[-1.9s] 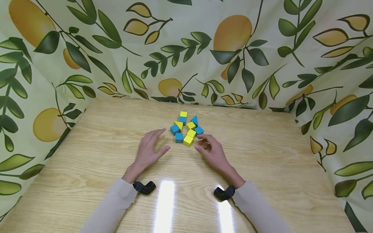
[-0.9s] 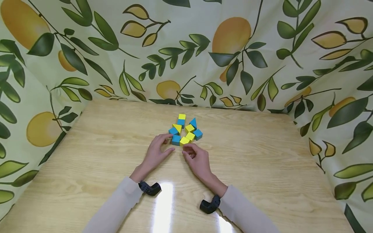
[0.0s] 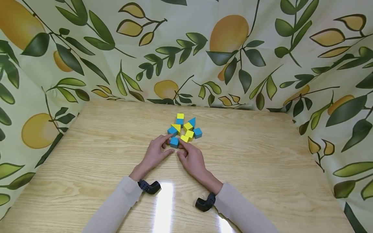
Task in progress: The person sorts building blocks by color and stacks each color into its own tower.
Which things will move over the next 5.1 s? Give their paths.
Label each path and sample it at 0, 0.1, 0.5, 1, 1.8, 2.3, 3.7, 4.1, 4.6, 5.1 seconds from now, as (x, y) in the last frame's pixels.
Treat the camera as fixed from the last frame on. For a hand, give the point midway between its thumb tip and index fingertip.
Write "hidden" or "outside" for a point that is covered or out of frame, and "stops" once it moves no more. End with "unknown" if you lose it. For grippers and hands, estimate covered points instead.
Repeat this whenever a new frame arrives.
blue cube: (174, 142) (173, 143) (171, 148) (170, 154) stops
left hand: (175, 143) (175, 143) (173, 149) (170, 155) stops
right hand: (179, 146) (179, 146) (176, 150) (174, 156) (173, 155) (175, 153) (201, 132) (200, 132) (200, 136) (199, 141)

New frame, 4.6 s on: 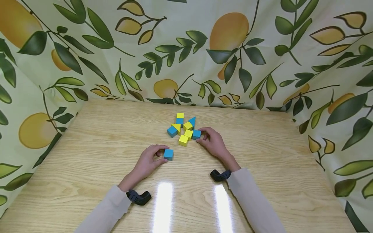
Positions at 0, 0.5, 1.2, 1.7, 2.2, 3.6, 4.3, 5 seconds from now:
blue cube: (196, 135) (196, 139) (194, 143) (186, 148) (180, 153) (177, 154) stops
right hand: (200, 136) (199, 141) (197, 145) (189, 150) (182, 155) (179, 156) stops

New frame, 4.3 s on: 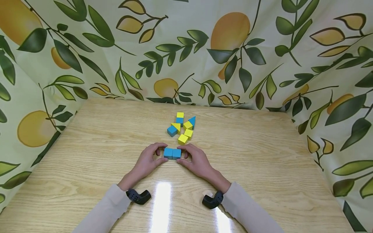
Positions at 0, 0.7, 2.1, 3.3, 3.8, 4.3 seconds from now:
blue cube: (172, 131) (172, 131) (172, 131) (170, 135) (172, 134) (172, 143)
right hand: (178, 155) (179, 154) (171, 130) (171, 135) (173, 135) (172, 144)

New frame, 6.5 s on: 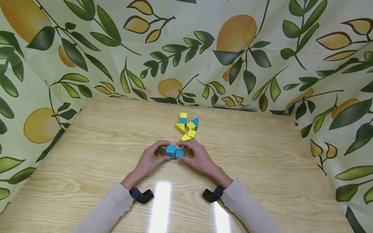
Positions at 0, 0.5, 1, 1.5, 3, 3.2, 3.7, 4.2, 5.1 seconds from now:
blue cube: (183, 120) (183, 120) (183, 120) (183, 120) (181, 122) (181, 122) (182, 122) (186, 119) (185, 142)
right hand: (178, 153) (179, 153) (183, 143) (187, 125) (185, 122) (185, 122) (184, 123) (188, 120) (189, 143)

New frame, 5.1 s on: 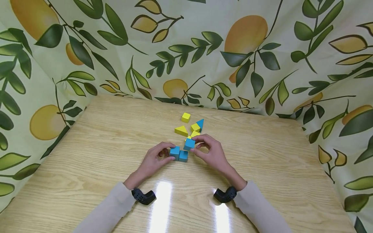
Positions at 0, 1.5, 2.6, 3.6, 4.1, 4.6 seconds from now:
blue cube: (189, 144) (184, 152) stops
right hand: (194, 145) (187, 153) (205, 118) (205, 127) stops

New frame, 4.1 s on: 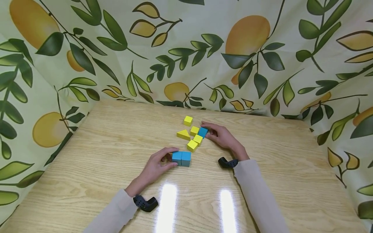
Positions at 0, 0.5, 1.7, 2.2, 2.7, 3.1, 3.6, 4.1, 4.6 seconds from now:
blue triangular block: (203, 132) (203, 132) (209, 138) (211, 141) (207, 139) (197, 142) (183, 153) stops
right hand: (205, 131) (206, 131) (212, 138) (215, 142) (212, 139) (201, 143) (188, 154) (184, 156) (184, 156)

